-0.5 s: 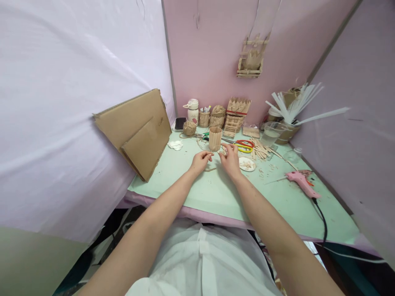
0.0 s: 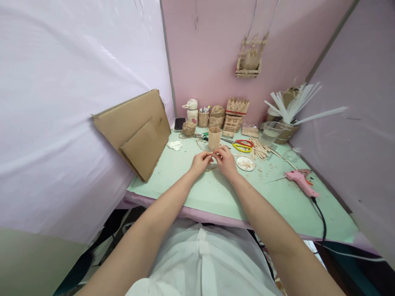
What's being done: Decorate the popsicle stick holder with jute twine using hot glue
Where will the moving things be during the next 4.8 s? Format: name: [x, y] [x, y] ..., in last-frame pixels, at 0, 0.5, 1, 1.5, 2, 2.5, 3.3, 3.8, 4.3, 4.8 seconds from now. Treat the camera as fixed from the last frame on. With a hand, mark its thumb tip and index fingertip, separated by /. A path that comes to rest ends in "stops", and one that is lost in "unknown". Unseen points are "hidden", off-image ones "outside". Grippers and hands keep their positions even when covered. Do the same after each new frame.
left hand: [211, 156]/[214, 156] [212, 158]/[214, 161] [213, 158]/[214, 161] [212, 154]/[211, 155] [212, 154]/[212, 156] [211, 155]/[212, 157] [212, 153]/[211, 157] [214, 157]/[212, 160] [218, 161]/[217, 164] [215, 158]/[216, 158]
right hand: [214, 154]/[212, 155] [216, 153]/[215, 155] [214, 152]/[214, 156] [215, 153]/[213, 156] [214, 154]/[214, 155] [214, 155]/[212, 156] [213, 154]/[213, 157] [214, 153]/[215, 156] [224, 150]/[223, 154] [220, 148]/[220, 151]

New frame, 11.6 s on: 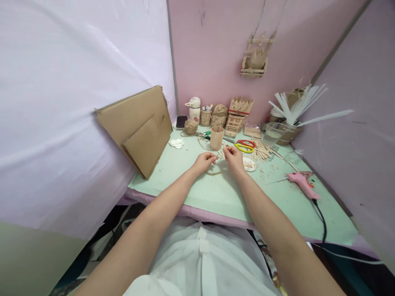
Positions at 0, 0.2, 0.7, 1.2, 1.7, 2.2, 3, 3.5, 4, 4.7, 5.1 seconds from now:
right hand: [223, 148]/[224, 151] [223, 146]/[224, 150] [217, 152]/[213, 149] [222, 151]/[221, 153] [221, 152]/[221, 146] [216, 153]/[215, 154] [217, 151]/[218, 153] [216, 152]/[219, 150] [217, 152]/[218, 149] [217, 153]/[216, 154] [217, 153]/[215, 154]

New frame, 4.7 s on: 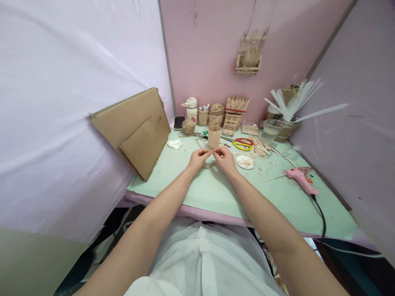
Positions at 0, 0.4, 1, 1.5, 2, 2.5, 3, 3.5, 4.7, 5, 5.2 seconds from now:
left hand: [211, 153]/[211, 153] [212, 153]/[212, 153] [210, 153]/[209, 155] [214, 154]/[213, 156] [217, 158]/[215, 162] [215, 155]/[214, 154] stops
right hand: [215, 152]/[214, 153] [214, 152]/[213, 154] [211, 154]/[210, 155] [213, 151]/[214, 153] [222, 145]/[223, 151] [223, 144]/[221, 147] [216, 151]/[211, 149] [215, 152]/[213, 152] [213, 152]/[211, 154] [216, 151]/[215, 153] [215, 151]/[216, 153]

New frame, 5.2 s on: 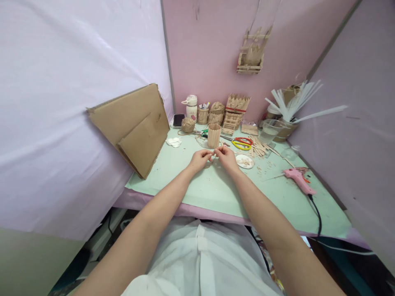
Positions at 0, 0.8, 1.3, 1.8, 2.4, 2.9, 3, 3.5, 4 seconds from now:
left hand: [212, 154]/[214, 155] [211, 152]/[210, 154] [212, 153]/[209, 152] [212, 153]/[208, 148] [211, 154]/[208, 149] [211, 153]/[208, 150] stops
right hand: [215, 150]/[215, 152] [214, 151]/[215, 148] [213, 152]/[214, 148] [213, 152]/[215, 152] [212, 152]/[211, 153] [211, 153]/[211, 153] [211, 152]/[212, 153] [222, 147]/[222, 151] [222, 145]/[223, 148]

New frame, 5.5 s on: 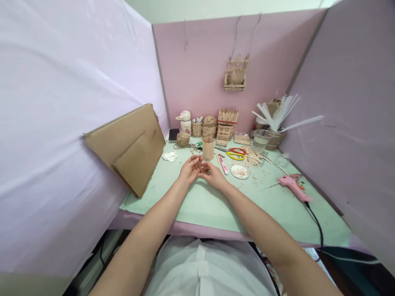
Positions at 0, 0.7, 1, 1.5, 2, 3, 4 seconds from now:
braided jute twine strand: [200, 167] [207, 144] [208, 131] [210, 137] [208, 144] [207, 148] [208, 153]
left hand: [200, 158]/[198, 157] [194, 139]/[193, 138] [196, 129]/[193, 129] [198, 137]/[196, 136] [199, 143]/[196, 144] [203, 146]/[200, 147] [211, 155]/[208, 155]
right hand: [200, 173]/[201, 167] [218, 144]/[219, 147] [222, 132]/[218, 133] [220, 139]/[219, 140] [216, 146]/[217, 148] [211, 147]/[215, 147] [211, 152]/[212, 149]

